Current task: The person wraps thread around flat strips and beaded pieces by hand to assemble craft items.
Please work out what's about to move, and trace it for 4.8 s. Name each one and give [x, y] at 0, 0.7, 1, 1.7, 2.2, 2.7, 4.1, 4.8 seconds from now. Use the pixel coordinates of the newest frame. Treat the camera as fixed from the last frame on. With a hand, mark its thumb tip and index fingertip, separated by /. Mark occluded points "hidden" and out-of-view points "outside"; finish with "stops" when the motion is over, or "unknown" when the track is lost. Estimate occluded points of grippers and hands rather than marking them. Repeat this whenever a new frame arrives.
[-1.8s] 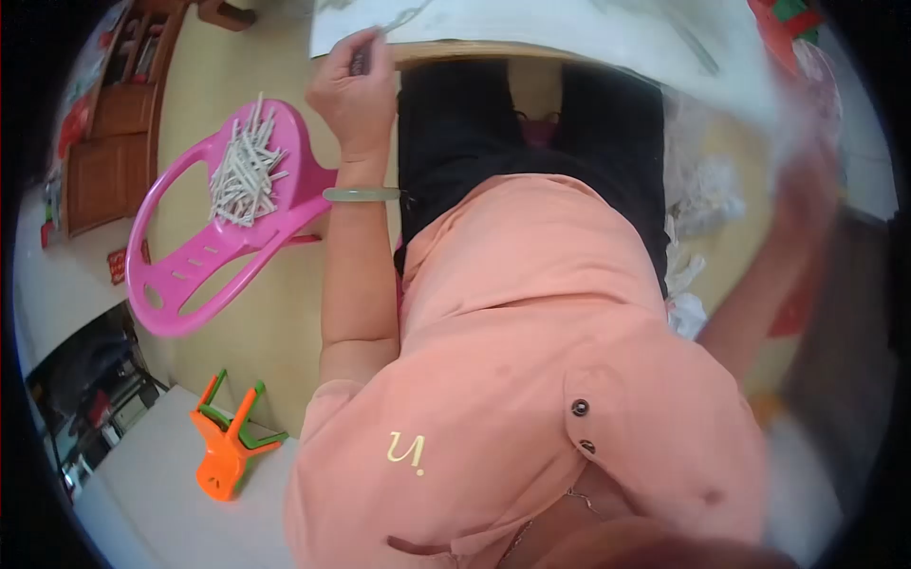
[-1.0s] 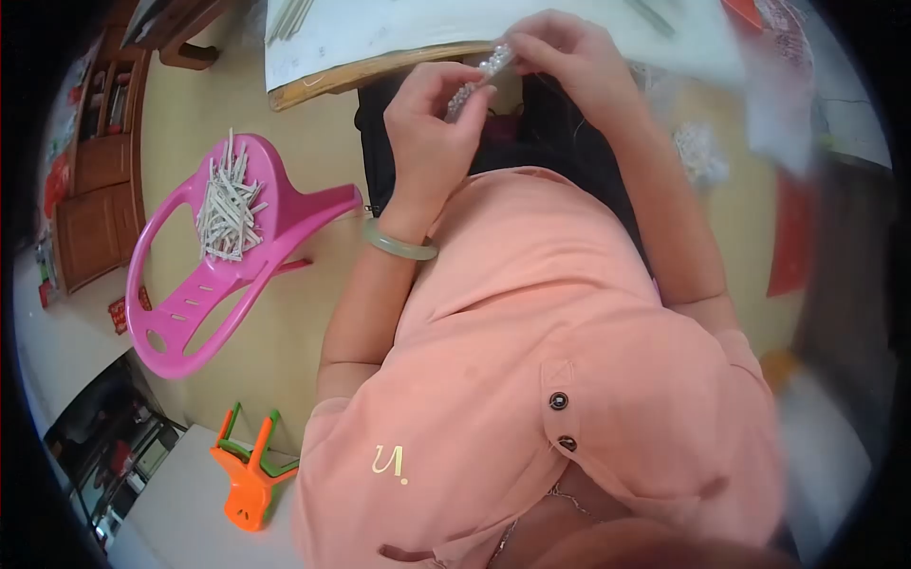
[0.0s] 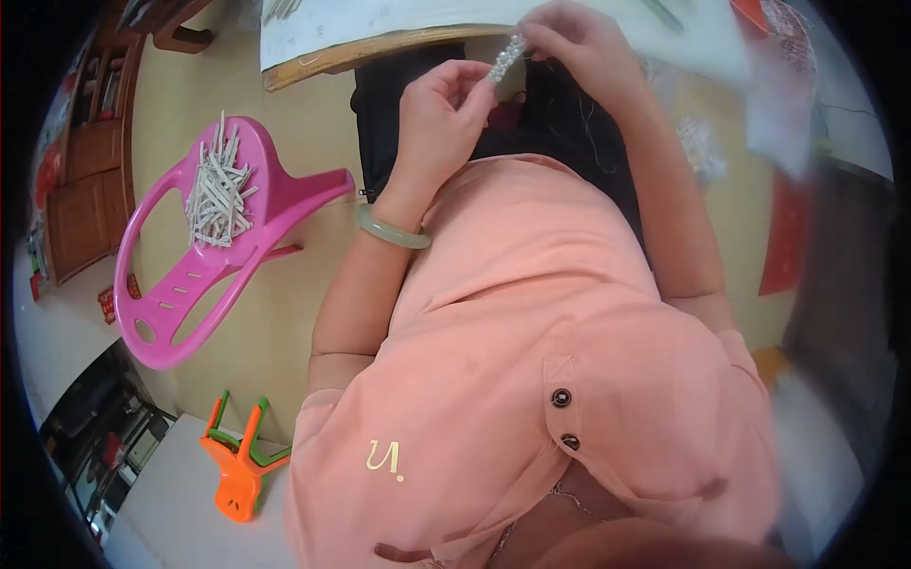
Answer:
flat strip with pearl beads: [504, 61] [492, 66] [486, 53] [504, 55] [514, 65] outside [522, 45] [544, 41]
needle with thin white thread: [584, 111] [539, 40] [559, 36] hidden hidden hidden [546, 139] [618, 33]
left hand: [491, 82]/[493, 75] [482, 82]/[493, 78] [474, 75]/[484, 70] [491, 77]/[491, 69] [502, 90]/[499, 81] outside [497, 58]/[509, 49] [517, 61]/[515, 53]
right hand: [525, 30]/[526, 29] [571, 13]/[567, 13] [595, 33]/[590, 31] [518, 82]/[516, 71] [518, 87]/[518, 76] outside [537, 46]/[512, 53] [546, 45]/[532, 43]

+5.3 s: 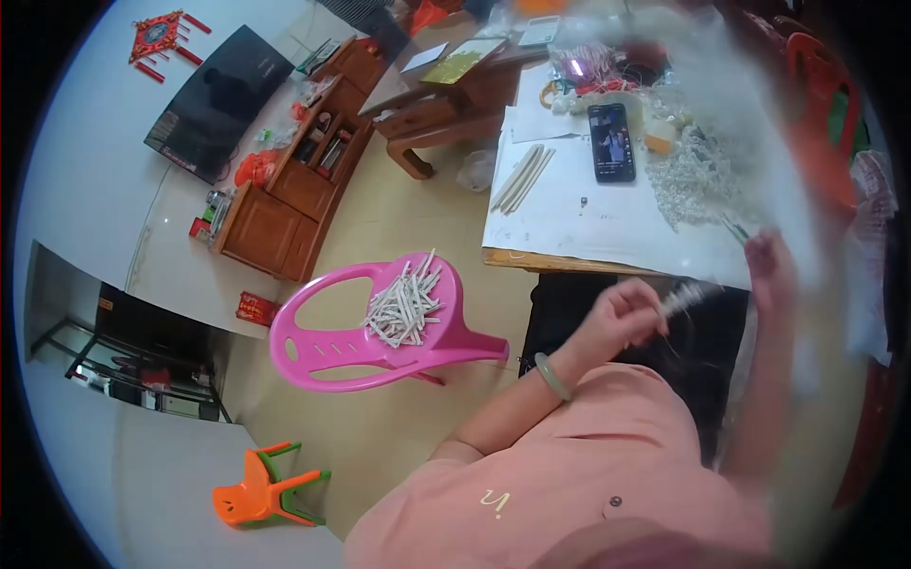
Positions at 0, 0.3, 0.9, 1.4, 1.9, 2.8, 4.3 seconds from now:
flat strip with pearl beads: [679, 299] [510, 228] [643, 279] [643, 293] [645, 291] [643, 276] [607, 261]
left hand: [654, 315]/[654, 308] [505, 237]/[506, 232] [633, 288]/[632, 281] [633, 301]/[638, 304] [633, 302]/[638, 303] [629, 288]/[631, 289] [600, 270]/[605, 274]
right hand: [769, 235]/[768, 233] [840, 327]/[840, 322] [657, 279]/[662, 274] [660, 276]/[654, 276] [647, 311]/[647, 301] [639, 292]/[636, 291] [732, 270]/[741, 212]

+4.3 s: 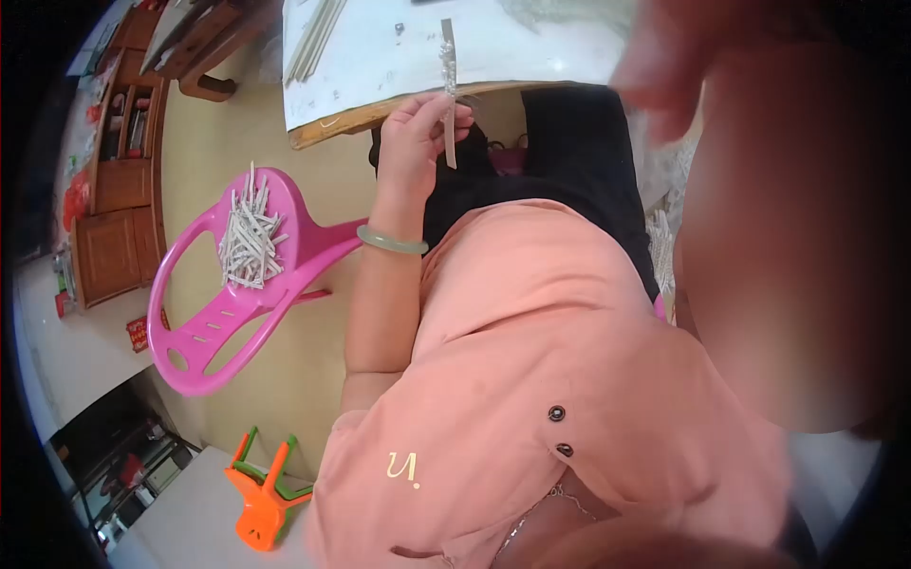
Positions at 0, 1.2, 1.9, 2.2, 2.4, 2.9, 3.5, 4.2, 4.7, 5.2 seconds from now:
flat strip with pearl beads: [448, 83] [465, 80] [471, 83] [474, 85] [473, 88] [473, 86] [479, 88] [458, 59] [447, 47] [453, 60]
left hand: [443, 96]/[451, 100] [460, 100]/[463, 104] [465, 101]/[467, 103] [468, 103]/[469, 105] [469, 101]/[471, 103] [468, 105]/[470, 106] [473, 104]/[475, 104] [456, 80]/[455, 83] [442, 61]/[442, 69] [436, 67]/[428, 69]

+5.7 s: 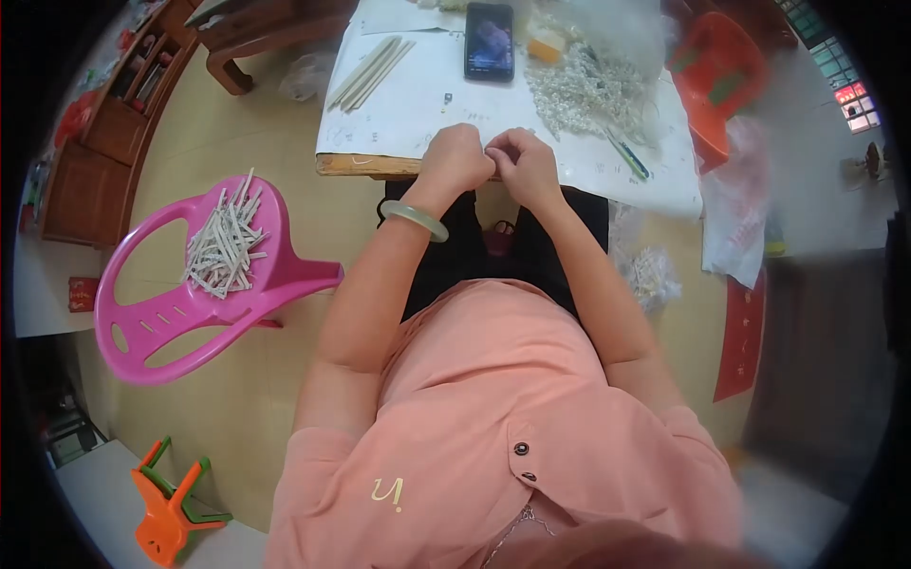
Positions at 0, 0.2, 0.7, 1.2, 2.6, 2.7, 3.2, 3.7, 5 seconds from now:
flat strip with pearl beads: [491, 148] [491, 150] [414, 144] [337, 145] [508, 184] [508, 185] [515, 187] [514, 133] [531, 135]
left hand: [482, 156]/[475, 155] [482, 165]/[476, 164] [504, 200]/[510, 194] [328, 156]/[326, 154] [503, 200]/[497, 193] [503, 200]/[496, 195] [502, 204]/[500, 197] [500, 152]/[499, 153] [514, 157]/[511, 158]
right hand: [492, 153]/[495, 151] [496, 155]/[498, 151] [482, 176]/[481, 172] [817, 276]/[814, 274] [518, 206]/[517, 197] [517, 207]/[518, 196] [515, 205]/[513, 201] [509, 138]/[505, 145] [513, 144]/[518, 137]

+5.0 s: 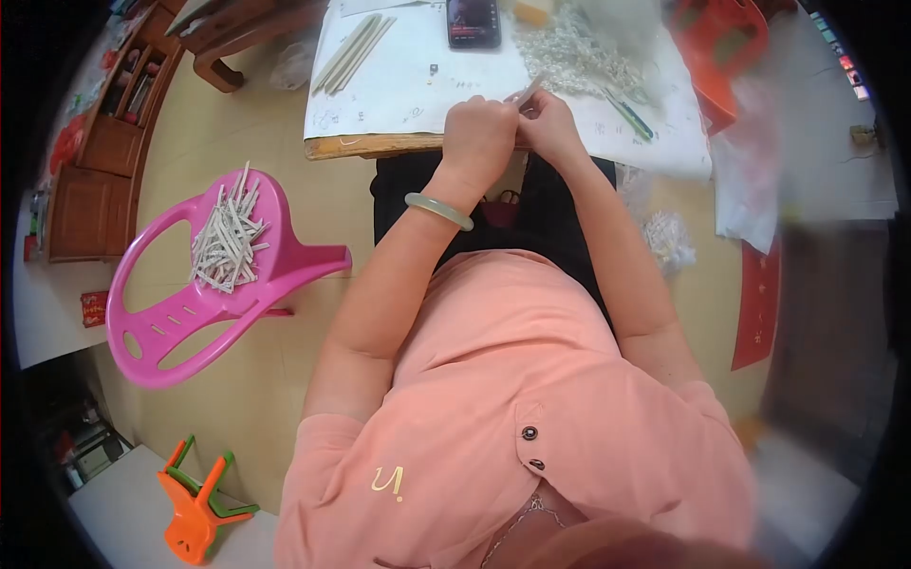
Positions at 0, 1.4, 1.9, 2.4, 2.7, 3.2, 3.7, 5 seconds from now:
flat strip with pearl beads: [522, 98] [482, 115] [518, 150] [535, 178] [528, 166] [564, 245] [335, 130] [423, 126]
needle with thin white thread: hidden [535, 155] [503, 221] [521, 212] [525, 199] [563, 184] hidden [526, 168]
left hand: [505, 122]/[502, 124] [469, 134]/[468, 136] [494, 166]/[499, 157] [506, 181]/[508, 176] [494, 169]/[500, 164] [537, 227]/[539, 225] [322, 140]/[321, 129] [424, 142]/[416, 132]
right hand: [504, 110]/[509, 102] [544, 123]/[542, 117] [522, 154]/[509, 160] [525, 149]/[522, 153] [542, 143]/[527, 144] [585, 111]/[583, 111] [744, 205]/[745, 212] [557, 134]/[549, 134]

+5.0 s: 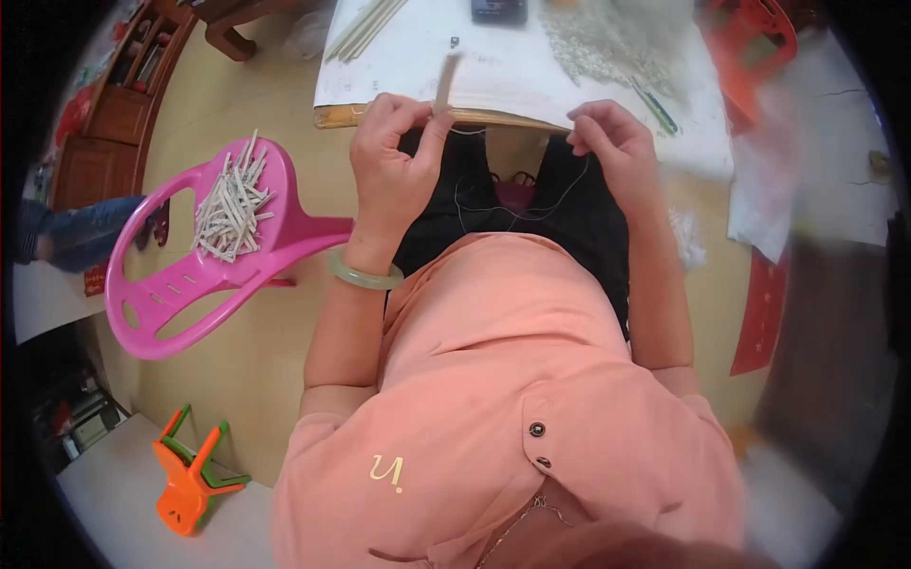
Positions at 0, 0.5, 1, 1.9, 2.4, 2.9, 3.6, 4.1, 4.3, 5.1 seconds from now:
flat strip with pearl beads: [441, 97] [473, 127] [504, 137] [517, 140] [518, 84] [526, 88] [504, 135] [519, 142] [568, 211] [423, 116]
needle with thin white thread: [548, 149] [505, 162] [532, 221] [532, 217] [520, 140] [519, 156] [508, 200] [558, 175] [586, 162] [544, 133]
left hand: [441, 113]/[433, 103] [472, 136]/[478, 114] [499, 148]/[493, 140] [504, 155]/[504, 148] [505, 101]/[503, 98] [514, 120]/[515, 115] [493, 156]/[502, 149] [512, 171]/[512, 159] [544, 214]/[548, 206] [405, 125]/[404, 122]
right hand: [583, 117]/[574, 116] [531, 140]/[527, 138] [517, 153]/[517, 145] [521, 155]/[521, 147] [515, 87]/[512, 93] [523, 102]/[525, 88] [517, 148]/[521, 142] [525, 156]/[530, 149] [630, 86]/[631, 89] [777, 178]/[770, 178]

